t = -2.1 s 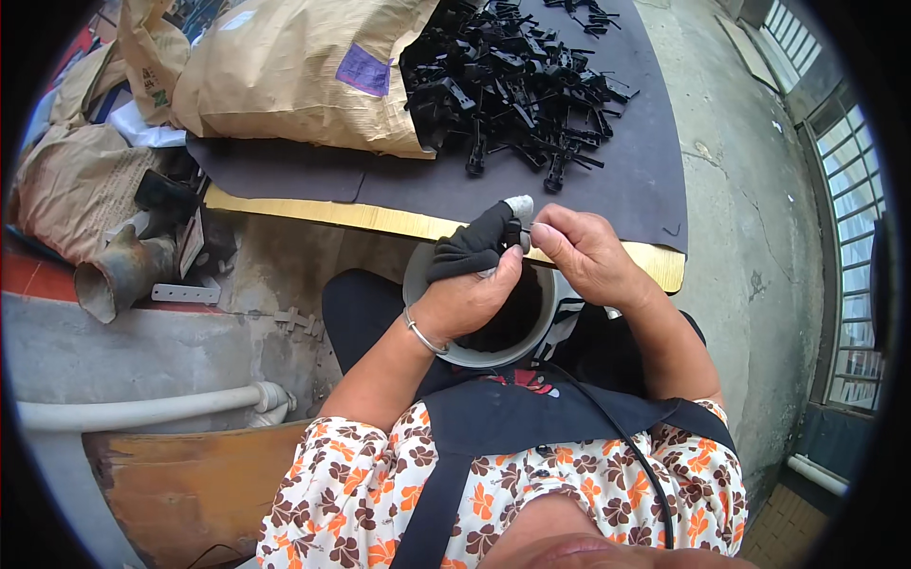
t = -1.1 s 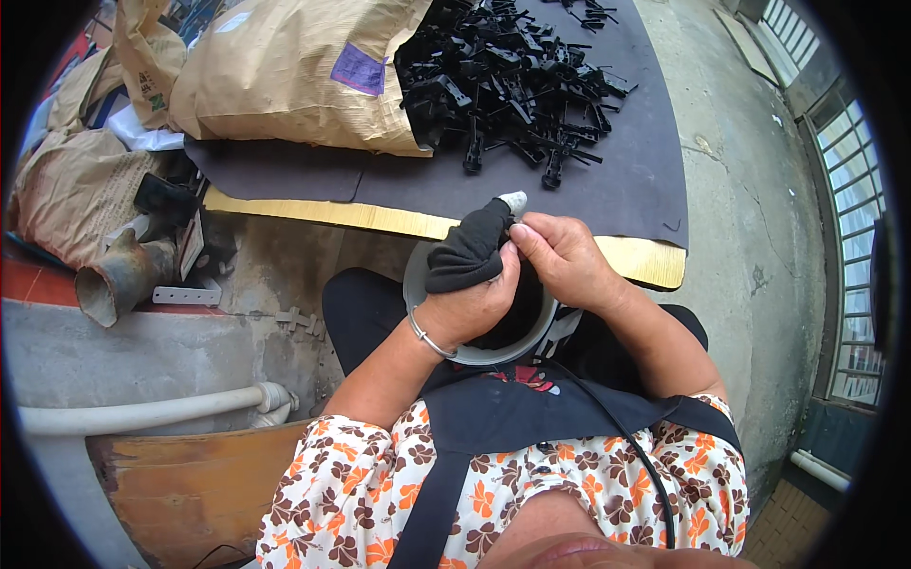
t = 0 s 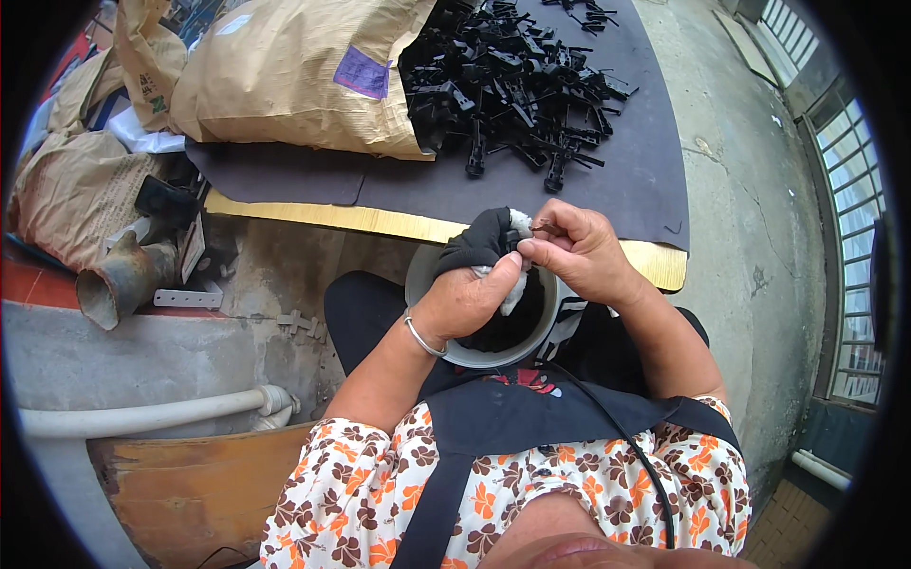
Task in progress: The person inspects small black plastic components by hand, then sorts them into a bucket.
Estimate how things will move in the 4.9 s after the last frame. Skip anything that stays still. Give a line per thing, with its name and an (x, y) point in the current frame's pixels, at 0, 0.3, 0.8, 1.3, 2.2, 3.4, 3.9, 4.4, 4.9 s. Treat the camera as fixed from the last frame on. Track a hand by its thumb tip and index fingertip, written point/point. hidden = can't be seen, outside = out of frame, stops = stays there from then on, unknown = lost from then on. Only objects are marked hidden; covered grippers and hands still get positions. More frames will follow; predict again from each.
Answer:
small metal hand tool: (538, 235) (531, 254) (519, 285) (508, 312) hidden (521, 251) (515, 283) (509, 313) (525, 289)
black plastic component: hidden (575, 158) (573, 170) (509, 278) (501, 298) (505, 247) hidden hidden hidden
black plastic component: (555, 172) (555, 172) (555, 172) (555, 172) (555, 172) (555, 172) (537, 213) (493, 299) (508, 242)
left hand: (515, 259)/(529, 231) (511, 253)/(520, 236) (499, 249)/(492, 224) (495, 286)/(487, 255) (505, 314)/(509, 290) (507, 259)/(516, 236) (495, 280)/(492, 254) (485, 277)/(492, 263) (510, 247)/(511, 220)
right hand: (524, 244)/(535, 239) (517, 240)/(531, 252) (579, 177)/(587, 175) (523, 306)/(521, 297) (510, 301)/(522, 309) (523, 251)/(532, 264) (521, 248)/(534, 246) (523, 332)/(513, 319) (511, 297)/(516, 271)

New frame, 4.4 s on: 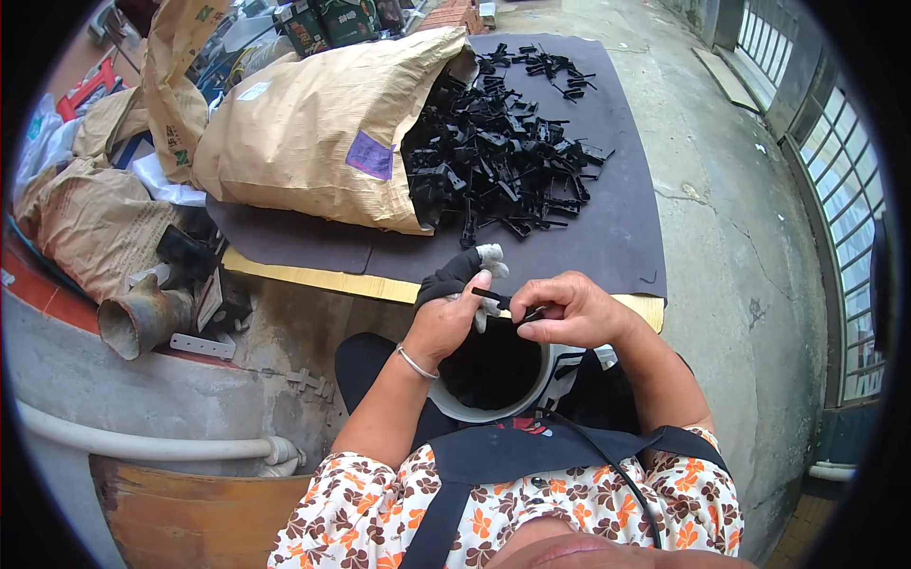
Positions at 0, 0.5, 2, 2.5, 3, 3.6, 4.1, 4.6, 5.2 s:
small metal hand tool: (510, 313) (526, 289) (532, 291) hidden hidden hidden hidden (516, 257) hidden
black plastic component: (494, 299) (509, 242) (511, 292) (507, 295) hidden hidden hidden hidden hidden
black plastic component: (468, 230) (468, 230) (468, 230) (468, 230) (468, 230) (479, 232) (488, 224) (514, 227) (515, 267)
left hand: (485, 276)/(492, 262) (511, 246)/(511, 219) (502, 301)/(510, 277) (507, 308)/(514, 293) (498, 311)/(486, 275) (471, 246)/(469, 237) (470, 215)/(479, 201) (492, 213)/(500, 198) (510, 284)/(515, 248)
right hand: (524, 332)/(514, 319) (512, 296)/(517, 271) (525, 293)/(523, 287) (515, 300)/(523, 307) (530, 274)/(548, 292) (513, 292)/(517, 286) (498, 249)/(502, 249) (517, 270)/(525, 262) (526, 283)/(534, 277)

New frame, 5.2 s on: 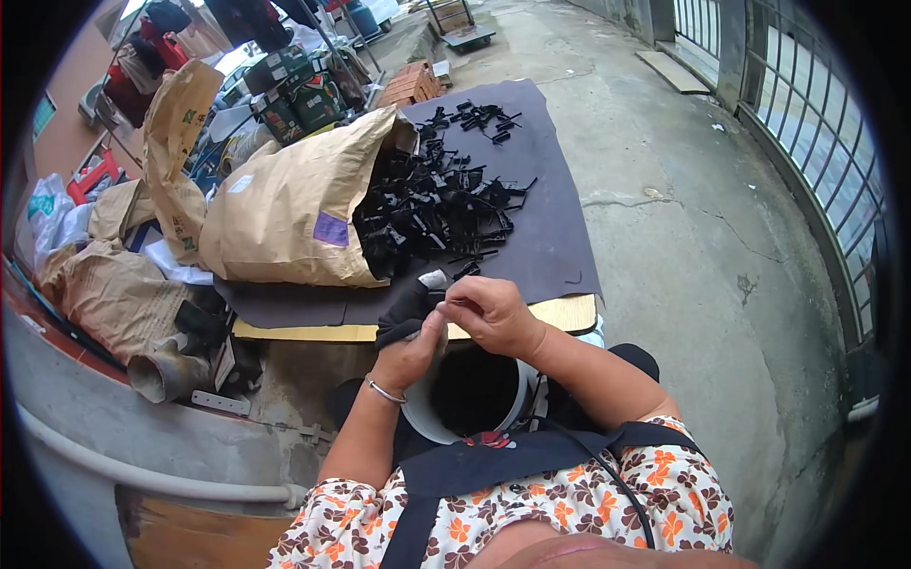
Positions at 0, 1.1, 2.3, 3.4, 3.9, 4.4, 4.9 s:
black plastic component: (434, 299) (419, 314) (397, 309) (420, 344) hidden hidden hidden
black plastic component: (458, 266) (458, 266) (458, 266) (458, 266) (452, 291) (448, 290) (443, 323)
left hand: (439, 314)/(439, 285) (441, 324)/(434, 288) (418, 316)/(418, 292) (441, 352)/(440, 350) (436, 311)/(438, 300) (418, 328)/(415, 318) (438, 337)/(437, 298)
right hand: (441, 308)/(449, 303) (444, 314)/(458, 325) (453, 329)/(449, 324) (441, 347)/(456, 353) (459, 322)/(475, 320) (458, 302)/(465, 286) (450, 333)/(444, 313)

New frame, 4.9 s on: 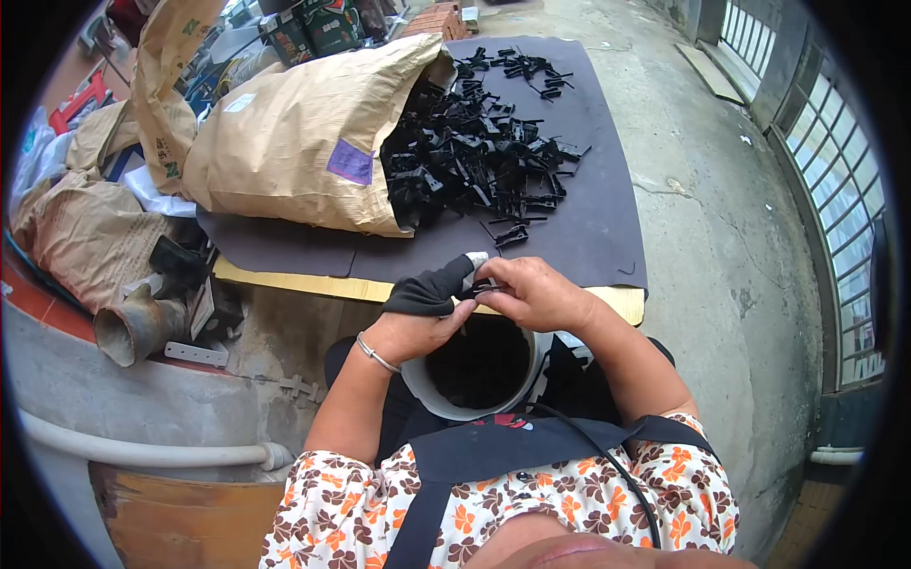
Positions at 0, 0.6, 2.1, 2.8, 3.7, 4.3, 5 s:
small metal hand tool: (485, 286) (483, 267) (506, 288) hidden (490, 298) (477, 323) (477, 292)
black plastic component: (511, 236) (511, 236) (511, 236) (511, 236) (464, 250) (459, 272) (460, 277)
left hand: (469, 302)/(474, 257) (474, 294)/(480, 268) (477, 307)/(489, 278) (478, 301)/(482, 290) (469, 263)/(452, 225) (472, 279)/(464, 258) (470, 290)/(474, 261)
right hand: (484, 301)/(480, 276) (468, 271)/(482, 267) (489, 300)/(493, 290) (479, 291)/(491, 299) (504, 291)/(508, 288) (488, 309)/(486, 299) (471, 291)/(480, 293)

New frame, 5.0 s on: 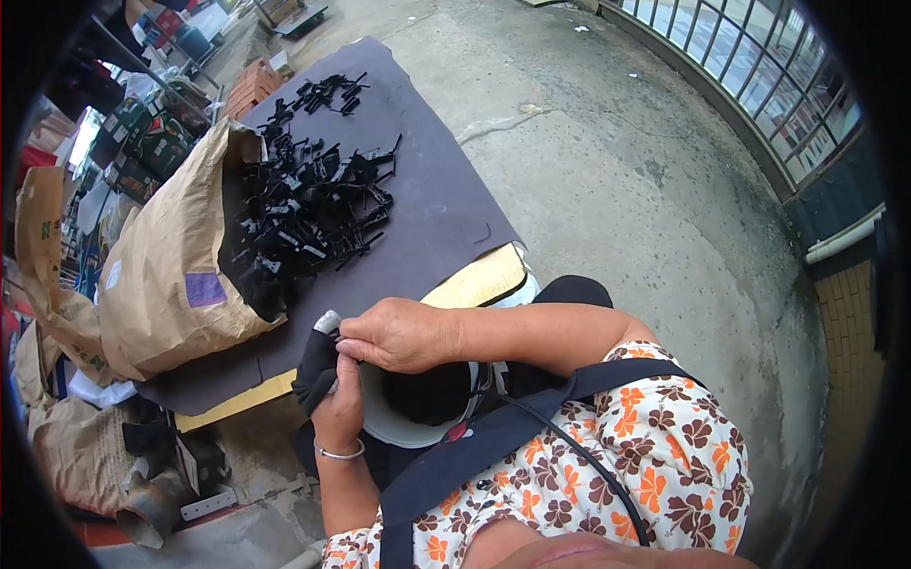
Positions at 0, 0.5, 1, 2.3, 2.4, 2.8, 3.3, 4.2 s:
small metal hand tool: (352, 347) (340, 328) hidden hidden hidden hidden (383, 351) hidden
black plastic component: (336, 339) (317, 343) (344, 359) (351, 353) hidden hidden hidden hidden
black plastic component: hidden hidden hidden hidden hidden (366, 250) (350, 313) (356, 329)
left hand: (346, 348)/(336, 320) (324, 346)/(307, 319) (337, 359)/(343, 328) (362, 358)/(362, 346) (357, 365)/(351, 348) (339, 341)/(325, 319) (358, 317)/(341, 298) (362, 337)/(347, 307)
right hand: (344, 350)/(358, 344) (334, 336)/(340, 327) (346, 354)/(344, 340) (355, 349)/(376, 349) (362, 308)/(378, 296) (387, 260)/(390, 255) (386, 336)/(380, 332) (355, 328)/(373, 326)

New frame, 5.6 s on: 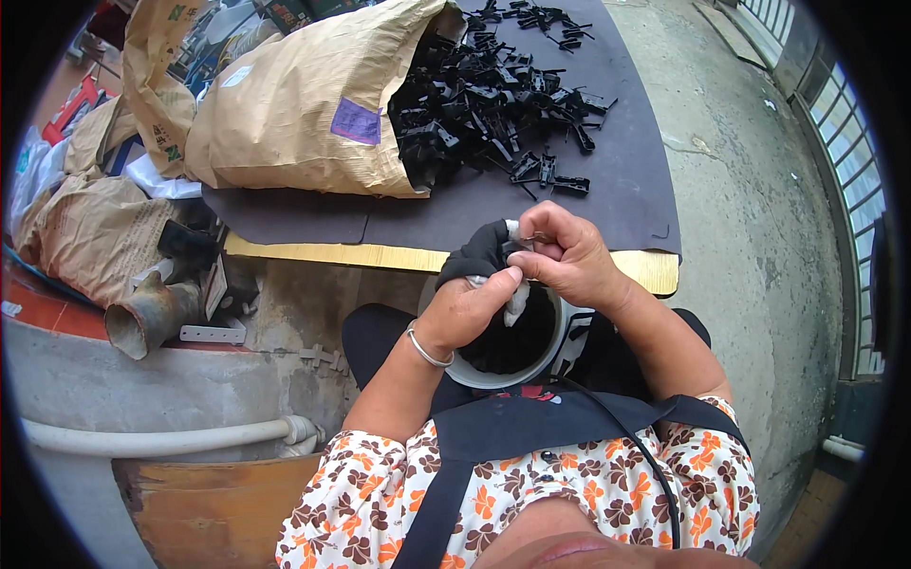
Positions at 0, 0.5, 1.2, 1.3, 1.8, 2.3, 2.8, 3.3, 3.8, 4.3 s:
small metal hand tool: (532, 243) (534, 246) (536, 250) (537, 250) (527, 236) (543, 225) (571, 199) (553, 226) (533, 254) (515, 257)
black plastic component: (571, 185) (571, 185) (554, 209) (539, 232) (508, 196) (522, 193) (523, 195) hidden hidden hidden
black plastic component: hidden hidden hidden hidden hidden hidden hidden (562, 224) (520, 247) (499, 259)
left hand: (512, 266)/(523, 232) (510, 265)/(514, 244) (488, 238)/(489, 203) (514, 248)/(523, 205) (502, 204)/(507, 179) (500, 175)/(497, 151) (498, 135)/(482, 114) (487, 198)/(492, 173) (521, 265)/(525, 238) (508, 273)/(506, 237)
right hand: (515, 257)/(524, 244) (516, 248)/(529, 258) (564, 221)/(574, 202) (551, 239)/(558, 219) (529, 249)/(524, 217) (550, 217)/(541, 202) (565, 200)/(569, 197) (565, 215)/(569, 221) (525, 259)/(538, 253) (513, 264)/(526, 273)

